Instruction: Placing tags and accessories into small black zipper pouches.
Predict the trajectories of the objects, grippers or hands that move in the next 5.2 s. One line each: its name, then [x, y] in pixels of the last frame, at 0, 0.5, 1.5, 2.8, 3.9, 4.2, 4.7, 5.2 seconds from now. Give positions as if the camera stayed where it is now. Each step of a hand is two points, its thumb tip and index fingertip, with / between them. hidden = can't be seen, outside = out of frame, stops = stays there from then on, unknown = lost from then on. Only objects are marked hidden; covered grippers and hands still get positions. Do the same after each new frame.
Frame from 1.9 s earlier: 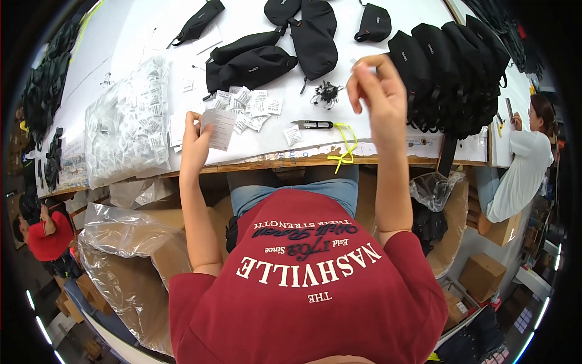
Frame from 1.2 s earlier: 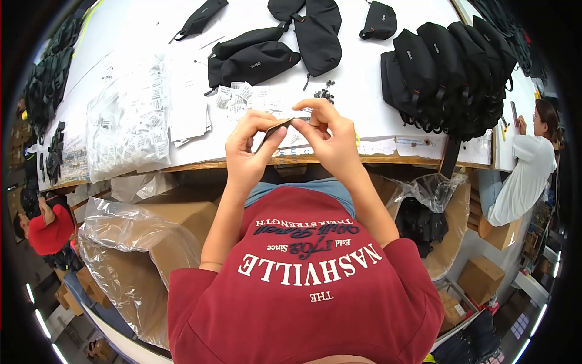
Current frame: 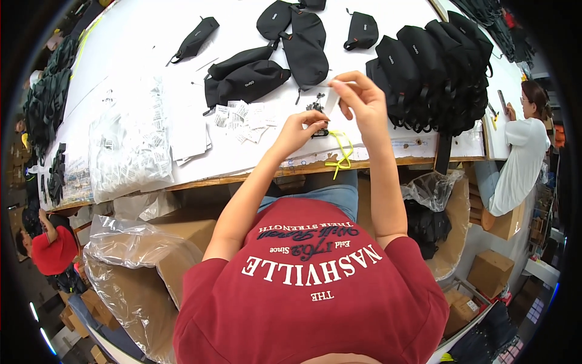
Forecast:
black zipper pouch: [255, 80] [243, 83] [263, 118] [267, 118] [262, 122] [281, 122] [293, 150] [291, 175]
black and white hang tag: [326, 93] [344, 111] [300, 143] [294, 141] hidden hidden hidden hidden
left hand: [321, 125]/[325, 118] [277, 80]/[281, 68] [264, 140]/[263, 137] [294, 155]/[292, 159] [313, 182]/[310, 178] [278, 145]/[278, 133] [286, 160]/[290, 150] [277, 186]/[276, 179]
right hand: [336, 86]/[333, 87] [361, 101]/[354, 102] [295, 141]/[304, 140] [299, 150]/[301, 143] [274, 150]/[271, 118] [303, 125]/[301, 112] [309, 146]/[303, 136] [280, 146]/[276, 151]

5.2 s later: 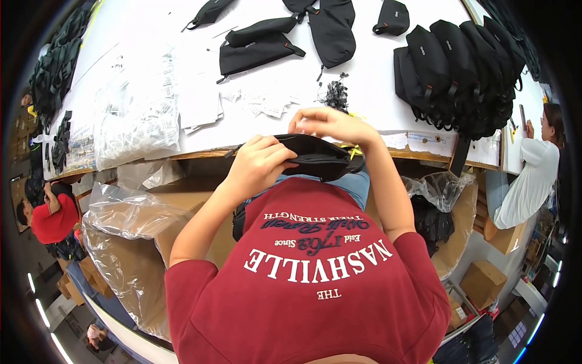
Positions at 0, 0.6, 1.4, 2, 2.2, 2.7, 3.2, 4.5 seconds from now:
black zipper pouch: [309, 155] [287, 148] [291, 125] [269, 116] [288, 123] [290, 130] [298, 151] [281, 137]
black and white hang tag: hidden hidden hidden [383, 134] [407, 99] [363, 83] [300, 144] hidden
small white desiccant packet: hidden [283, 100] [288, 129] [261, 119] [281, 124] [284, 133] hidden hidden
left hand: [290, 165]/[290, 157] [277, 177]/[275, 166] [276, 165]/[277, 152] [252, 141]/[252, 133] [267, 143]/[270, 136] [276, 153]/[277, 146] [281, 162]/[287, 153] [236, 99]/[246, 89]
right hand: [298, 123]/[292, 127] [283, 111]/[291, 102] [315, 152]/[312, 126] [384, 143]/[386, 120] [408, 99]/[399, 98] [362, 81]/[361, 96] [304, 142]/[304, 128] [326, 152]/[319, 136]

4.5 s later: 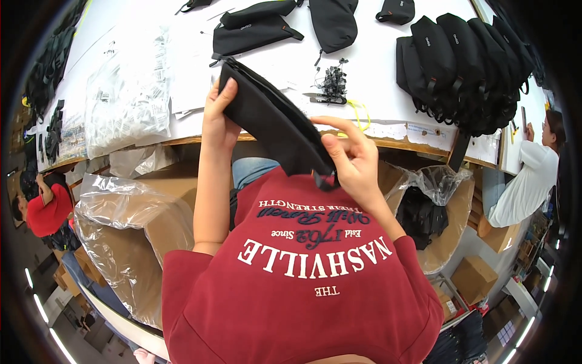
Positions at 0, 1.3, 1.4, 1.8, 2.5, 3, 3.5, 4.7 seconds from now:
black zipper pouch: [275, 123] [301, 136] [298, 126] [260, 92] [258, 93] [287, 100] [302, 117] [523, 78]
left hand: [228, 83]/[240, 72] [295, 64]/[310, 66] [280, 52]/[297, 55] [229, 27]/[247, 30] [231, 27]/[242, 37] [242, 89]/[236, 58] [259, 116]/[248, 91] [225, 104]/[209, 87]
right hand: [321, 140]/[314, 123] [321, 87]/[329, 80] [313, 103]/[320, 96] [296, 154]/[303, 148] [290, 146]/[295, 138] [355, 99]/[346, 87] [346, 124]/[346, 95] [528, 74]/[532, 78]

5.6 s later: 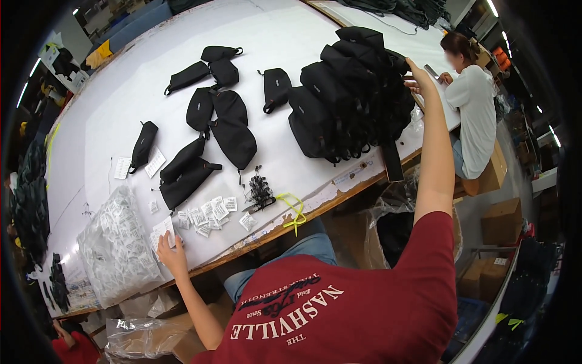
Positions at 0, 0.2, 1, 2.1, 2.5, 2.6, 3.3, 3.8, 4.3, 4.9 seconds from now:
black zipper pouch: [188, 184] [188, 184] [188, 184] [188, 184] [188, 184] [188, 184] [188, 184] [188, 184] [179, 190] [205, 213]
black and white hang tag: [163, 231] [164, 231] [165, 232] [198, 237] [235, 233] [240, 232] [240, 235] [260, 257] [262, 233] hidden
left hand: [178, 237]/[163, 232] [163, 237]/[158, 236] [171, 234]/[161, 231] [199, 236]/[194, 232] [238, 232]/[226, 216] [245, 233]/[233, 214] [248, 235]/[239, 217] [247, 234]/[248, 236] [214, 173]/[213, 168] [231, 229]/[230, 225]
right hand: [403, 57]/[403, 72] [412, 59]/[414, 69] [248, 193]/[252, 189] [293, 180]/[297, 176] [276, 183]/[279, 185] [262, 207]/[263, 205] [249, 222]/[253, 217] [251, 233]/[256, 238] [272, 213]/[270, 216] [239, 227]/[238, 222]

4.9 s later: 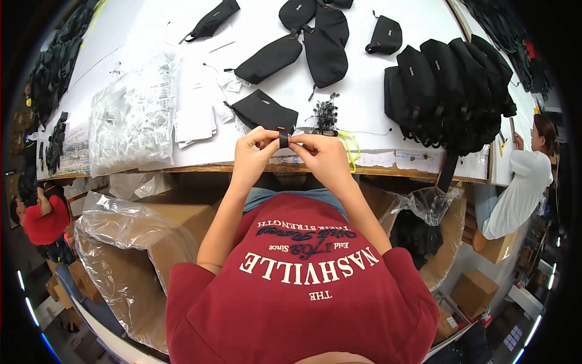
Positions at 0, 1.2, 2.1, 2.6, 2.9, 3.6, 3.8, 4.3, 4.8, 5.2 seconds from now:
black zipper pouch: [265, 112] [268, 120] [267, 120] [262, 127] [253, 122] [277, 146] [285, 160] [291, 171] [280, 177] [256, 152]
black and white hang tag: hidden [312, 175] [306, 174] [304, 174] [304, 175] [297, 179] [302, 187] [314, 205] [329, 202] [300, 171]
small white desiccant packet: hidden hidden hidden hidden hidden hidden hidden hidden [287, 113] [265, 152]
left hand: [281, 142]/[281, 137] [301, 153]/[299, 152] [300, 152]/[297, 152] [293, 160]/[290, 159] [294, 169]/[291, 166] [265, 154]/[272, 144] [270, 166]/[275, 155] [274, 189]/[272, 181] [273, 205]/[268, 196] [262, 182]/[258, 173]
right hand: [293, 145]/[293, 139] [315, 143]/[317, 136] [309, 146]/[314, 139] [307, 138]/[306, 133] [263, 133]/[266, 118] [295, 139]/[291, 134] [298, 149]/[290, 145] [287, 145]/[283, 149] [287, 115]/[293, 107] [295, 144]/[301, 111]

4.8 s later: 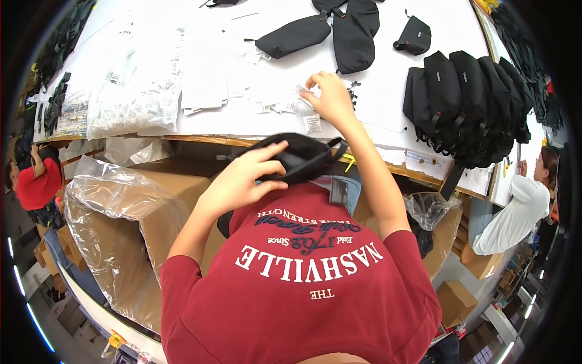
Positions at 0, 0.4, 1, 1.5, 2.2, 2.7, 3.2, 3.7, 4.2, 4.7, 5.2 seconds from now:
black zipper pouch: [296, 158] [272, 128] [266, 114] [248, 112] [280, 129] [285, 131] [287, 146] [291, 128] [282, 112] [307, 159] [313, 166]
black and white hang tag: [338, 191] [312, 154] [304, 141] [364, 131] [346, 101] hidden hidden hidden hidden hidden hidden
small white desiccant packet: [305, 93] [278, 129] [279, 124] hidden hidden hidden hidden hidden hidden hidden hidden
left hand: [280, 187]/[276, 176] [270, 160]/[269, 150] [268, 151]/[267, 145] [253, 138]/[251, 129] [274, 157]/[273, 148] [280, 156]/[282, 150] [274, 158]/[285, 147] [285, 128]/[283, 115] [281, 104]/[277, 88] [309, 157]/[313, 133] [308, 116]/[324, 114]
right hand: [304, 95]/[311, 88] [314, 126]/[324, 93] [309, 150]/[316, 142] [360, 138]/[363, 126] [354, 101]/[346, 109] [302, 144]/[309, 139] [299, 153]/[303, 151] [302, 139]/[313, 146] [333, 143]/[329, 153] [345, 117]/[349, 108] [347, 122]/[350, 119]

